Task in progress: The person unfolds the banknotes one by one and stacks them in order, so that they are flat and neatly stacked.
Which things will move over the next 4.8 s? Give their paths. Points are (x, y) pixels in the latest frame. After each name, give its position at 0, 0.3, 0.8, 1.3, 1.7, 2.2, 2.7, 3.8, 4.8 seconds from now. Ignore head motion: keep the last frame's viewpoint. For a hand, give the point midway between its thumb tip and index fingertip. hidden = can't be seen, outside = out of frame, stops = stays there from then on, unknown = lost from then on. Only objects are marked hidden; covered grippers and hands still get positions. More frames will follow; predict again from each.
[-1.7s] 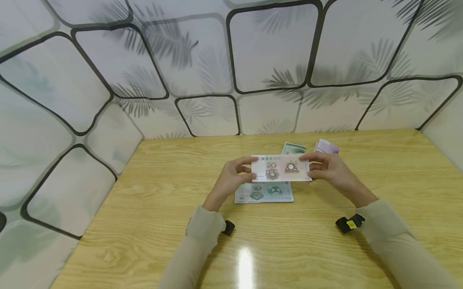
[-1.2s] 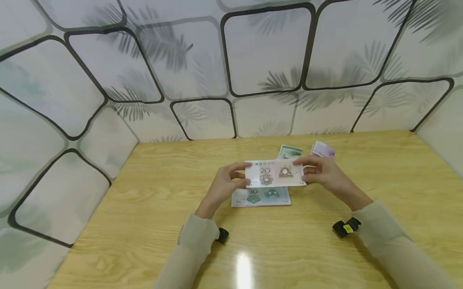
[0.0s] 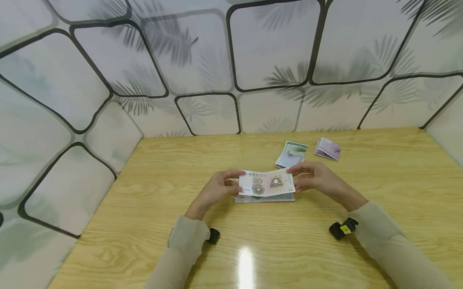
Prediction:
teal 50 banknote: (264, 199) (264, 199) (279, 205) (278, 207) (277, 210) (286, 209) stops
left hand: (243, 181) (243, 184) (239, 184) (238, 179) (236, 177) (238, 177) (246, 164) (271, 153) (276, 157)
right hand: (291, 177) (290, 180) (288, 183) (289, 185) (290, 190) (308, 175) (316, 160) (312, 157) (309, 154)

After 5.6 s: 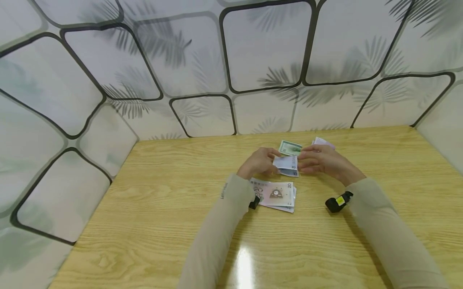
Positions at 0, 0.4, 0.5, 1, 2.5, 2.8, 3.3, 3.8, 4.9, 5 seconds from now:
blue 10 banknote: (287, 165) (286, 161) (286, 159) (285, 154) (283, 153) (282, 154) (279, 156) (276, 158) (269, 170) (269, 171)
left hand: (281, 164) (271, 149) (268, 146) (263, 143) (261, 151) (259, 153) (255, 156) (252, 157) (245, 167) (245, 169)
right hand: (300, 153) (300, 154) (301, 153) (304, 150) (304, 148) (304, 150) (301, 153) (298, 156) (293, 168) (293, 169)

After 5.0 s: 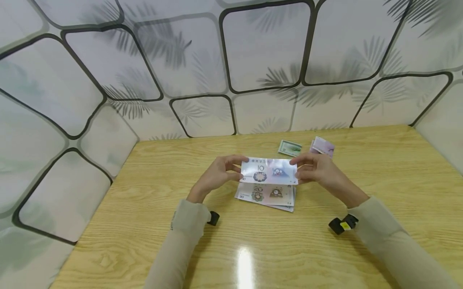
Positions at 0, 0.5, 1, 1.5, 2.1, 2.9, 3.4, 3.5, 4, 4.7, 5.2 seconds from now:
blue 10 banknote: (269, 171) (266, 179) (267, 187) (272, 191) stops
left hand: (245, 168) (245, 176) (247, 182) (241, 173) (256, 158) (274, 151) (284, 151) (287, 151) (295, 150) (302, 151) (303, 151)
right hand: (293, 169) (290, 177) (290, 185) (294, 180) (320, 154) (333, 149) (336, 147) (336, 147) (337, 145) (337, 143) (329, 149)

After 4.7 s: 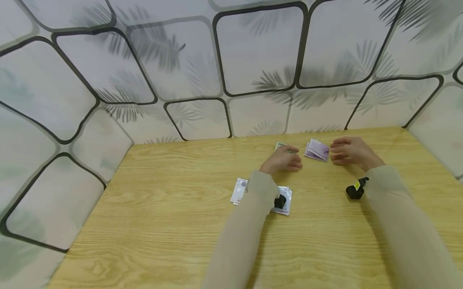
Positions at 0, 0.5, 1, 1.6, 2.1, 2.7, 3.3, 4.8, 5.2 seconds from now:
purple 5 banknote: (317, 150) (310, 154) (314, 163) (311, 157) (308, 153) (302, 149) (293, 150) (280, 155) (279, 157)
left hand: (298, 153) (299, 154) (301, 155) (294, 149) (288, 150) (277, 149) (268, 146) (255, 151) (254, 153)
right hand: (332, 146) (324, 152) (322, 150) (323, 153) (325, 146) (322, 145) (315, 148) (302, 152) (302, 150)

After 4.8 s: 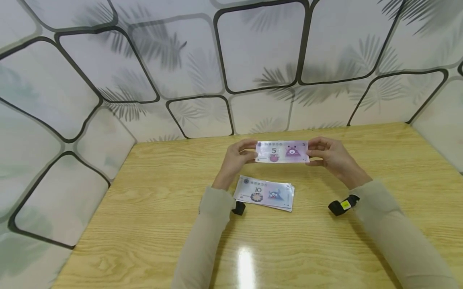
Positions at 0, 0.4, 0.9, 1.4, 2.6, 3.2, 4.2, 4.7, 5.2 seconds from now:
purple 5 banknote: (282, 152) (281, 153) (280, 155) (278, 157) (271, 170) (269, 177) (265, 192) (270, 192) (270, 192)
left hand: (258, 148) (256, 150) (255, 151) (252, 153) (246, 163) (245, 167) (244, 183) (238, 160) (247, 148)
right hand: (305, 149) (304, 147) (301, 151) (299, 154) (294, 169) (291, 177) (288, 187) (301, 161) (306, 149)

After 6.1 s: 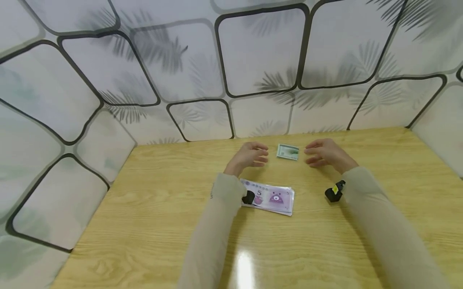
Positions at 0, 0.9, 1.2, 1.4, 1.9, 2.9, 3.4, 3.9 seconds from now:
small green banknote: (288, 152) (288, 152) (286, 154) (285, 155) (282, 157) (280, 156) (278, 153) (277, 153)
left hand: (266, 150) (274, 150) (277, 151) (276, 150) (275, 150) (260, 148) (258, 151) (255, 151)
right hand: (305, 150) (300, 148) (297, 150) (296, 150) (293, 147) (294, 149) stops

